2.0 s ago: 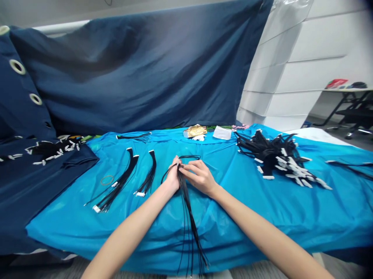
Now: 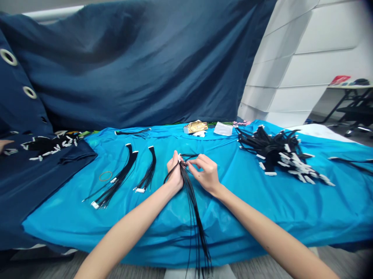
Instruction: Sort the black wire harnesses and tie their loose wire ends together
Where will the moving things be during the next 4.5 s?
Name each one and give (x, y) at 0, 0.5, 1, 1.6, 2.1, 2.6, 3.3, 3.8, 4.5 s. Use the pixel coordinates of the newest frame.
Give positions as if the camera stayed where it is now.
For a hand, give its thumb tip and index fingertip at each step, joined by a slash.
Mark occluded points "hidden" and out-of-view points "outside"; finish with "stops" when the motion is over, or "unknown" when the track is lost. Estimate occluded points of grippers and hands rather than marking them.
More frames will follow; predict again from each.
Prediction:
left hand: (176, 149)/(181, 160) (182, 150)/(185, 161) (184, 151)/(184, 161) (188, 154)/(185, 161) (185, 151)/(185, 161) (179, 151)/(184, 162) (176, 149)/(182, 161) (176, 150)/(183, 162) (179, 151)/(184, 163)
right hand: (189, 163)/(189, 165) (189, 163)/(187, 163) (188, 166)/(183, 164) (188, 168)/(184, 167) (211, 145)/(209, 143) (200, 156)/(198, 157) (193, 162)/(197, 169) (194, 162)/(198, 169) (193, 160)/(193, 165)

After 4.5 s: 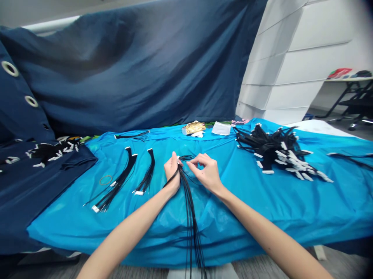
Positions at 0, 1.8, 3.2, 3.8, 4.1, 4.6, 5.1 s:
right hand: (188, 162)/(189, 167) (183, 170)/(181, 169) (187, 164)/(188, 168) (187, 165)/(187, 167) (187, 165)/(187, 167) (187, 166)/(187, 168) (186, 166)/(184, 162)

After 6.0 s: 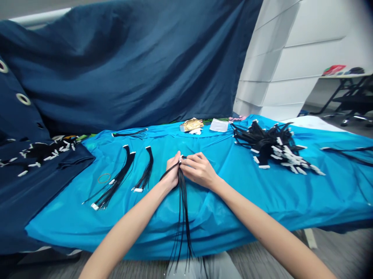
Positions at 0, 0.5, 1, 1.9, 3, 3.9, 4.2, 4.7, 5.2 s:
long black wire harness with white connector: (182, 188) (183, 186) (180, 186) (183, 183) (184, 183) (170, 181) (168, 181) (171, 183) (171, 184)
left hand: (184, 153)/(182, 160) (180, 149)/(180, 159) (180, 152)/(181, 161) (173, 148)/(178, 160) (175, 149)/(181, 162) (165, 149)/(166, 151) (172, 148)/(170, 154) (175, 150)/(174, 156) (179, 155)/(178, 157)
right hand: (182, 169)/(180, 168) (192, 154)/(192, 152) (188, 206)/(184, 208) (185, 161)/(184, 165) (187, 161)/(186, 165) (184, 167)/(186, 160) (189, 158)/(191, 154) stops

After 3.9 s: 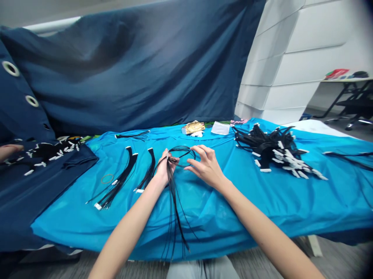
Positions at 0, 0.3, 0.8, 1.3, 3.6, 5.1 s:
long black wire harness with white connector: (172, 182) (170, 183) (173, 185) (173, 185) (181, 187) (186, 183)
left hand: (168, 150)/(168, 153) (174, 150)/(173, 156) (178, 152)/(176, 158) (181, 157)/(180, 159) (177, 150)/(179, 160) (171, 150)/(178, 160)
right hand: (186, 169)/(188, 162) (191, 160)/(193, 156) (192, 158)/(195, 157) (191, 158)/(194, 158) (183, 168)/(181, 166) (189, 165)/(189, 169)

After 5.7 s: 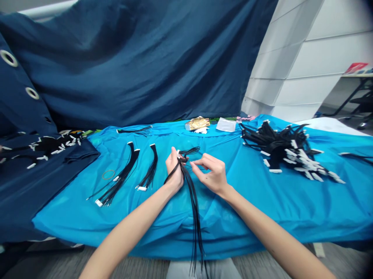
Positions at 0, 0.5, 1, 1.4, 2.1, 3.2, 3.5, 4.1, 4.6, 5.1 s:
left hand: (173, 147)/(181, 158) (178, 147)/(186, 159) (179, 147)/(184, 158) (186, 150)/(186, 161) (188, 151)/(188, 159) (172, 147)/(181, 157) (171, 147)/(180, 157) (170, 148)/(180, 156) (171, 148)/(181, 158) (180, 150)/(187, 162)
right hand: (193, 164)/(193, 168) (193, 163)/(190, 164) (191, 166)/(184, 165) (190, 169)/(185, 170) (192, 165)/(190, 164) (195, 158)/(196, 162) (195, 159)/(196, 164) (193, 160)/(196, 165) (192, 159)/(195, 166) (191, 161)/(190, 163)

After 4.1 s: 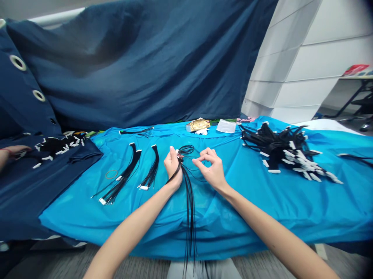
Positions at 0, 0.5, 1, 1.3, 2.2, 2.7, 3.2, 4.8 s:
long black wire harness with white connector: (187, 181) (187, 181) (191, 183) (187, 182) (195, 182) (192, 182) (181, 178) (184, 182)
left hand: (171, 148)/(181, 156) (173, 148)/(182, 158) (181, 150)/(188, 162) (173, 146)/(179, 156) (176, 147)/(181, 156) (177, 147)/(179, 154) (175, 147)/(175, 152) unknown
right hand: (194, 159)/(196, 165) (193, 159)/(195, 165) (191, 160)/(191, 162) (185, 172)/(184, 164) (190, 171)/(192, 173) (188, 170)/(193, 168) (197, 159)/(202, 157) (192, 171)/(185, 170)

